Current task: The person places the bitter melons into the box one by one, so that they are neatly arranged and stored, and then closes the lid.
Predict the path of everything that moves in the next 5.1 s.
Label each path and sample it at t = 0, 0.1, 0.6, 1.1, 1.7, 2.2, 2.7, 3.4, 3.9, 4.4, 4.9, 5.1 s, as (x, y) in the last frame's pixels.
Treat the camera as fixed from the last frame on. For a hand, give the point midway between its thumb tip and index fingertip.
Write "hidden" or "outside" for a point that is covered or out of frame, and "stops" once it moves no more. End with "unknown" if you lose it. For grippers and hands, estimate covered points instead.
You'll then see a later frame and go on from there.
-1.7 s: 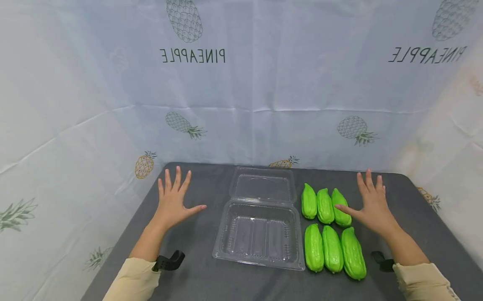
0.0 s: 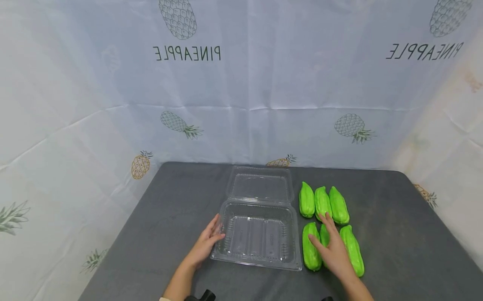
green bitter melon: (312, 247) (312, 247) (312, 247) (307, 245) (304, 245) (303, 243) (304, 244) (299, 230) (272, 223) (248, 222) (235, 224) (230, 226)
right hand: (315, 226) (312, 227) (304, 233) (300, 237) (296, 240) (296, 241) (302, 239) (298, 221) (270, 215) (243, 213) (229, 215) (224, 217)

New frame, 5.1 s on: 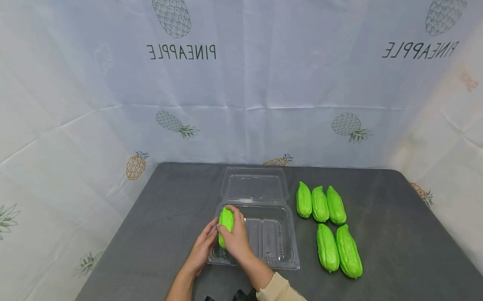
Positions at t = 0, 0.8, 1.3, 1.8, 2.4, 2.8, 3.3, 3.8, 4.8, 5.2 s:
green bitter melon: (226, 227) (224, 230) (228, 237) (227, 237) (233, 240) stops
right hand: (221, 218) (218, 220) (218, 224) (217, 223) (221, 220) (227, 221) (242, 220) (267, 220) (315, 224) (319, 229)

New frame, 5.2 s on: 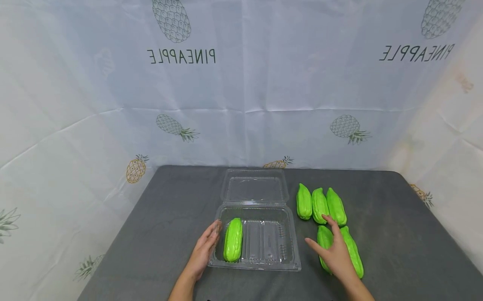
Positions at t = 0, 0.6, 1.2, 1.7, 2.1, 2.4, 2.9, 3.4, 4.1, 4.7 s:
green bitter melon: (328, 250) (328, 250) (320, 249) (318, 248) (317, 249) (317, 249) (321, 247) (315, 242) (297, 235) (269, 235)
right hand: (317, 229) (317, 233) (314, 242) (310, 243) (310, 241) (310, 241) (317, 237) (313, 230) (294, 224) (266, 224)

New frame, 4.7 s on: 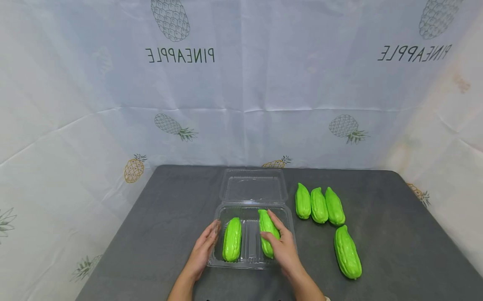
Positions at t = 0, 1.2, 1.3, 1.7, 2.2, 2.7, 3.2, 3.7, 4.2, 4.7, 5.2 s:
green bitter melon: (269, 234) (246, 234) (245, 234) (240, 236) (242, 236) (244, 239) (244, 240) (244, 239) (252, 239) stops
right hand: (265, 223) (241, 223) (240, 223) (236, 225) (241, 225) (238, 230) (233, 231) (232, 230) (240, 227) (257, 221) (281, 216)

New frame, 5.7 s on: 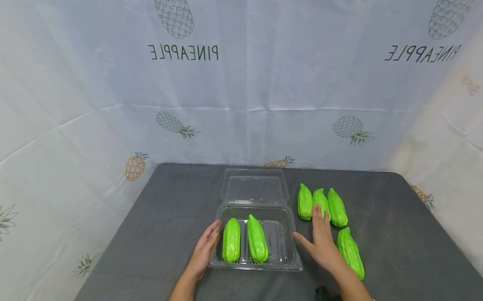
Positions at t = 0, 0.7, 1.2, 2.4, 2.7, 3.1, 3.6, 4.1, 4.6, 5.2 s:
green bitter melon: (350, 255) (350, 255) (348, 255) (349, 255) (349, 254) (349, 251) (346, 244) (328, 237) (311, 233) (291, 231)
right hand: (306, 221) (344, 230) (342, 237) (344, 244) (343, 242) (346, 239) (345, 229) (327, 223) (309, 221) (287, 218)

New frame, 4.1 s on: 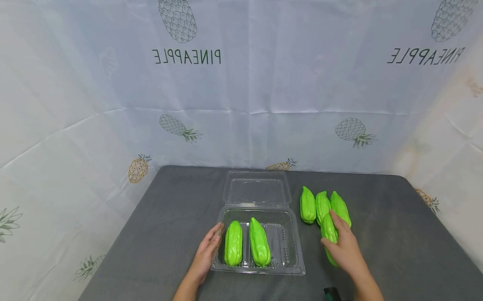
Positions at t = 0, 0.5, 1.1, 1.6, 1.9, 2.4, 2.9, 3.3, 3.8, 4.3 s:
green bitter melon: (331, 240) (313, 236) (294, 234) (282, 233) (279, 233) (275, 236) (267, 244) stops
right hand: (330, 226) (311, 223) (289, 221) (277, 222) (273, 223) (267, 224) (256, 229) (253, 230) (256, 227) (266, 226)

